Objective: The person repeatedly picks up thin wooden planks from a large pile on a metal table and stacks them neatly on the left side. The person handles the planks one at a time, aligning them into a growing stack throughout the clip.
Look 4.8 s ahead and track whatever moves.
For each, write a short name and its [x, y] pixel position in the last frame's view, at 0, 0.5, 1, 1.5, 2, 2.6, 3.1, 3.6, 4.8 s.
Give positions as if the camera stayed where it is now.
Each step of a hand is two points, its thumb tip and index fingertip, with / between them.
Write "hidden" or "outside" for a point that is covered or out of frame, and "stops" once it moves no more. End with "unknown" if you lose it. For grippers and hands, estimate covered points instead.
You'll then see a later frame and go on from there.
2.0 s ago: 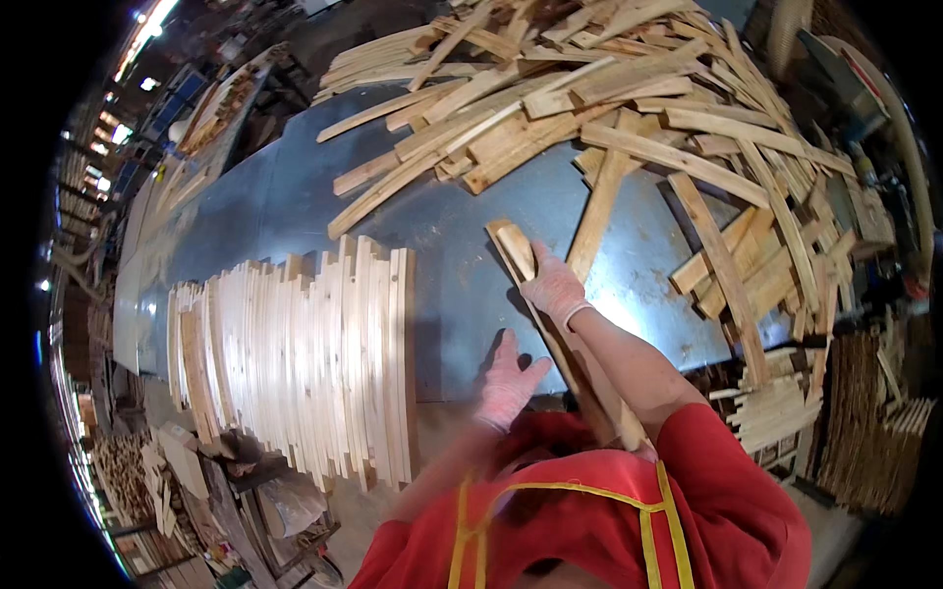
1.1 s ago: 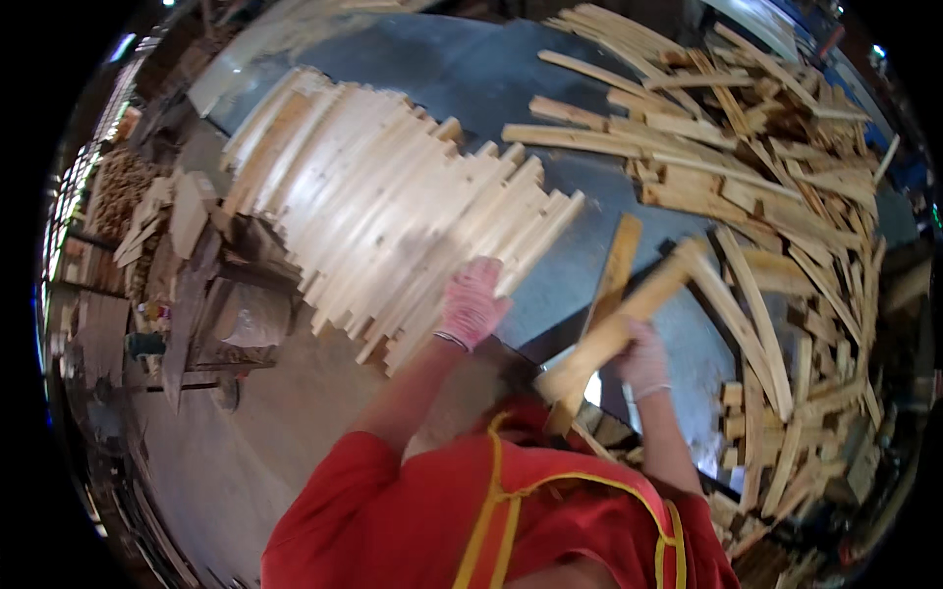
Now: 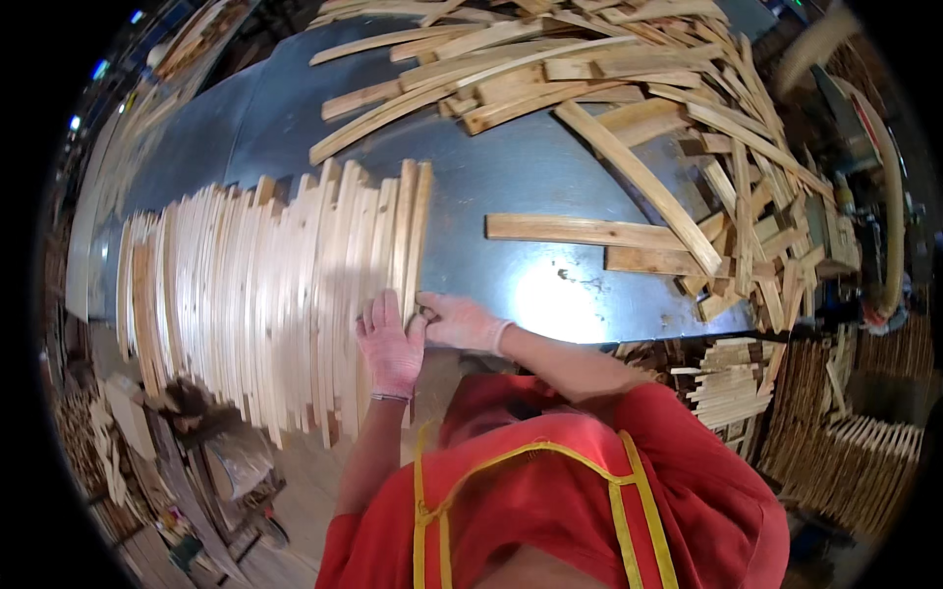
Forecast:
pale wooden plank: [642, 180] [601, 192] [540, 213] [432, 285] [432, 285] hidden hidden hidden hidden
tan wooden plank: [589, 231] [589, 231] [529, 225] [416, 282] [416, 282] hidden hidden hidden hidden
tan wooden plank: [663, 262] [663, 262] [663, 262] [663, 262] [638, 249] [484, 248] [430, 294] [430, 299] hidden
pale wooden plank: hidden hidden hidden hidden [751, 241] [751, 241] [731, 194] [639, 237] [444, 297]
knotty wooden plank: hidden hidden hidden hidden hidden hidden [755, 250] [755, 250] [549, 232]
grayish wooden plank: hidden hidden hidden hidden hidden hidden [775, 182] [775, 182] [659, 202]
left hand: [415, 324]/[390, 292] [413, 332]/[395, 298] [422, 327]/[401, 297] [427, 337]/[406, 301] [417, 342]/[404, 304] [423, 344]/[406, 306] [428, 342]/[404, 295] [432, 340]/[407, 295] [531, 354]/[515, 310]
right hand: [433, 323]/[428, 293] [626, 230]/[630, 202] [567, 263]/[575, 219] [513, 298]/[511, 283] [629, 262]/[626, 235] [463, 232]/[477, 224] [690, 229]/[701, 235] [612, 325]/[620, 314] [662, 188]/[674, 191]

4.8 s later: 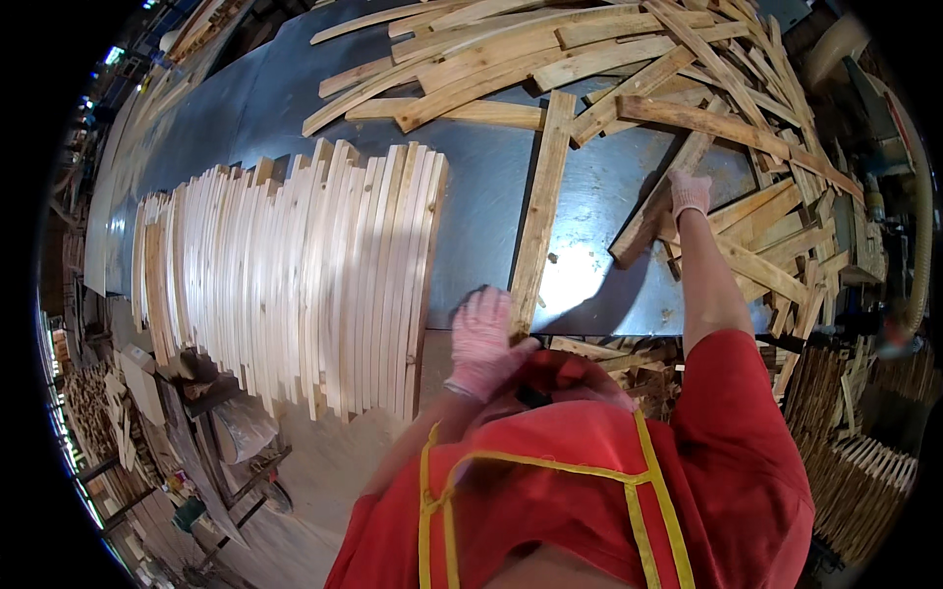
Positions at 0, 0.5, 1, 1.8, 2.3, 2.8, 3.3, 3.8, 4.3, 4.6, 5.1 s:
knotty wooden plank: [541, 214] [479, 261] [441, 269] [412, 264] hidden hidden hidden hidden hidden hidden hidden
grayish wooden plank: [666, 184] [620, 234] [449, 277] [422, 264] hidden hidden hidden hidden hidden hidden hidden
reddish wooden plank: [744, 135] [744, 135] [744, 135] [445, 212] [439, 271] [439, 271] hidden hidden hidden hidden hidden
orange-brown wooden plank: hidden [630, 195] [630, 195] [630, 195] [630, 195] [553, 292] [447, 282] [452, 290] stops
golden wooden plank: hidden hidden hidden [762, 124] [707, 127] [588, 155] [560, 197] [445, 194] [319, 261] [322, 269] [322, 269]
dark-edged wooden plank: hidden hidden hidden hidden hidden hidden hidden [607, 87] [625, 83] [578, 252] [469, 290]
left hand: [517, 340]/[500, 294] [458, 358]/[472, 327] [448, 375]/[428, 343] [458, 349]/[450, 309] [524, 357]/[514, 320] [475, 383]/[461, 343] [462, 373]/[444, 334] [410, 332]/[383, 286] [376, 372]/[340, 350] [405, 439]/[389, 423] [384, 400]/[399, 397]
right hand: [670, 169]/[684, 173] [617, 237]/[616, 226] [456, 299]/[464, 268] [468, 307]/[450, 290] [666, 81]/[689, 76] [550, 275]/[581, 243] [537, 226]/[538, 181] [501, 180]/[503, 141] [589, 120]/[585, 115] [557, 313]/[581, 277] [482, 315]/[495, 281]

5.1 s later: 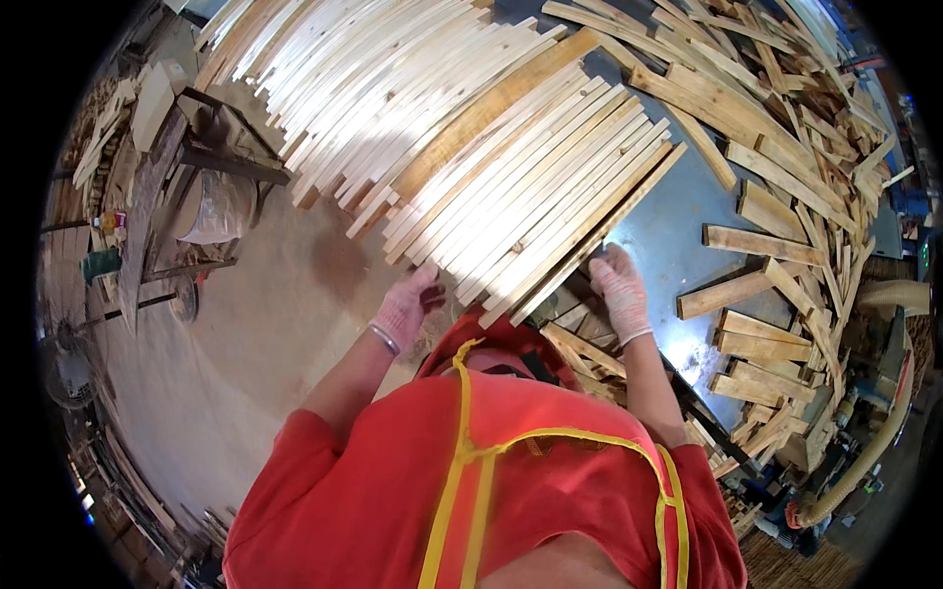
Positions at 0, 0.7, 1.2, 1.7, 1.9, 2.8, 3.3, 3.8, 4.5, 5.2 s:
dark-edged wooden plank: [601, 233] [641, 225] hidden hidden hidden hidden hidden hidden hidden hidden
bundle of pale planks: [545, 199] [585, 218] [727, 145] [571, 219] [556, 207] [548, 205] [544, 203] [557, 187] [548, 159] [467, 76]
tan wooden plank: hidden hidden hidden hidden hidden [495, 134] [434, 116] stops
left hand: [429, 265]/[438, 273] [569, 194]/[533, 165] [709, 118]/[678, 46] [511, 191]/[529, 153] [482, 189]/[506, 165] [485, 165]/[479, 145] [435, 277]/[434, 289] [438, 224]/[447, 217] [465, 174]/[453, 130] [379, 86]/[381, 50]
right hand: [590, 260]/[604, 243] [632, 202]/[640, 204] [790, 168]/[797, 144] [601, 253]/[629, 230] [588, 262]/[609, 236] [564, 267]/[578, 238] [603, 217]/[604, 201] [591, 224]/[599, 212] [576, 202]/[584, 222] [473, 94]/[495, 123]

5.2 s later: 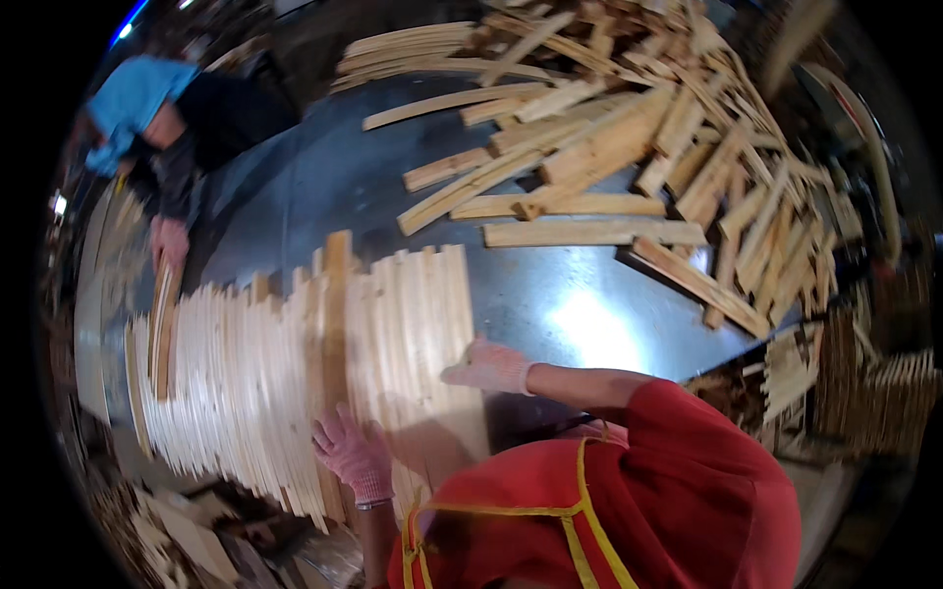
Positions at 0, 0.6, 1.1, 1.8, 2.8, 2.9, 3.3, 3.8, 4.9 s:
golden wooden plank: [336, 346] [336, 346] [336, 346] [336, 346] [342, 377] [341, 373] [347, 345] [363, 368] hidden
tan wooden plank: [314, 368] [314, 368] [314, 368] [307, 437] [306, 430] hidden hidden hidden hidden
orange-brown wooden plank: [700, 284] [693, 288] [566, 228] [507, 360] [436, 384] [435, 385] [430, 383] [417, 363] [378, 381]
yellowish wooden plank: hidden hidden hidden hidden hidden hidden [608, 231] [608, 231] [663, 208]
left hand: [374, 426]/[340, 403] [461, 408]/[448, 375] [471, 402]/[454, 368] [332, 425]/[301, 422] [356, 438]/[334, 437] [361, 442]/[342, 441] [380, 408]/[336, 400] [418, 433]/[369, 417] [404, 437]/[391, 432]
right hand: [451, 376]/[479, 365] [690, 304]/[693, 270] [615, 257]/[598, 218] [506, 369]/[504, 351] [435, 372]/[450, 311] [434, 372]/[451, 311] [433, 376]/[447, 322] [400, 416]/[397, 393] [644, 217]/[639, 211]

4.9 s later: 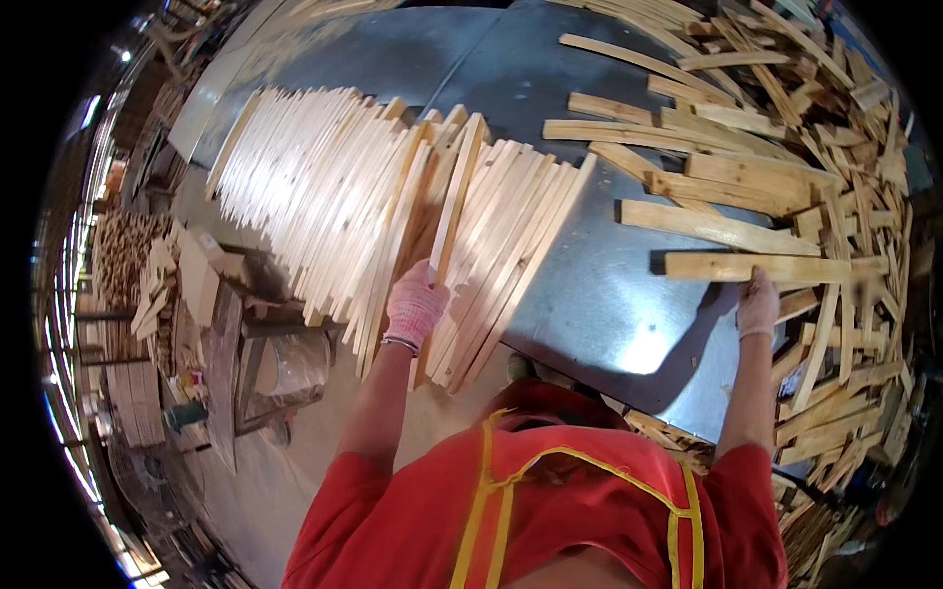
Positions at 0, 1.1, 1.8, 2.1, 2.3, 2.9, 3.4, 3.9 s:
yellowish wooden plank: [774, 268] [563, 263] [555, 262] [555, 262] hidden hidden hidden hidden
pale wooden plank: [718, 228] [706, 260] [661, 307] [576, 293] [551, 275] hidden hidden hidden
pair of pale planks: hidden [836, 298] [777, 310] [607, 290] [565, 281] [549, 269] hidden hidden
tan wooden plank: hidden [740, 235] [740, 235] [740, 235] [740, 235] [712, 279] [702, 302] [608, 300]
pale wooden plank: hidden hidden [844, 338] [844, 338] [844, 338] [844, 338] [784, 390] [622, 304]
left hand: [436, 291]/[430, 281] [570, 354]/[574, 306] [596, 359]/[602, 333] [549, 340]/[550, 315] [544, 339]/[534, 301] [521, 343]/[525, 303] [607, 345]/[610, 311] [547, 377]/[541, 341]
right hand: [754, 267]/[754, 260] [686, 262]/[682, 236] [752, 337]/[763, 316] [584, 337]/[604, 327] [546, 342]/[556, 320] [695, 277]/[698, 252] [767, 383]/[787, 372] [613, 286]/[624, 289]

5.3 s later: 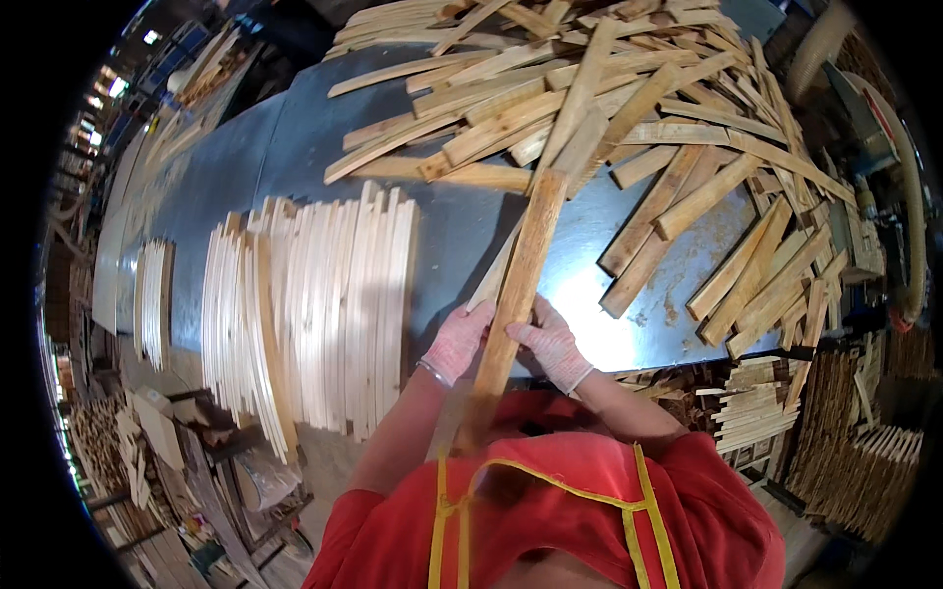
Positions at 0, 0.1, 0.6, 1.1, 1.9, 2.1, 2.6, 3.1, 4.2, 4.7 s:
pale wooden plank: [498, 280] [482, 303] [417, 309] [417, 297] hidden hidden hidden hidden hidden hidden
orange-brown wooden plank: [516, 302] [518, 301] [433, 308] [430, 297] [430, 297] hidden hidden hidden hidden hidden
golden wooden plank: [449, 172] [449, 172] [449, 172] [442, 200] [512, 285] [456, 304] [431, 299] [426, 302] hidden hidden
tan wooden plank: [707, 196] [707, 196] [707, 196] [707, 196] [707, 196] [707, 196] [706, 208] [590, 268] [433, 323] [433, 323]
golden wooden plank: hidden hidden hidden [737, 184] [737, 184] [737, 184] [737, 184] [737, 184] [567, 280] [498, 305]
brown wooden plank: [650, 209] [650, 209] [650, 209] [650, 209] [650, 209] [650, 209] [650, 209] [650, 209] [650, 209] [599, 279]
left hand: [491, 310]/[499, 308] [463, 341]/[475, 341] [446, 435]/[408, 391] [433, 369]/[413, 334] [438, 365]/[421, 329] [457, 351]/[435, 315] [424, 341]/[416, 309] [423, 342]/[417, 311] [532, 356]/[506, 313] [493, 362]/[481, 332]
right hand: [510, 325]/[513, 295] [513, 324]/[520, 294] [433, 339]/[438, 316] [534, 234]/[530, 215] [570, 391]/[573, 344] [479, 429]/[479, 381] [705, 213]/[710, 218] [575, 324]/[562, 308] [608, 289]/[617, 266] [594, 276]/[596, 262]

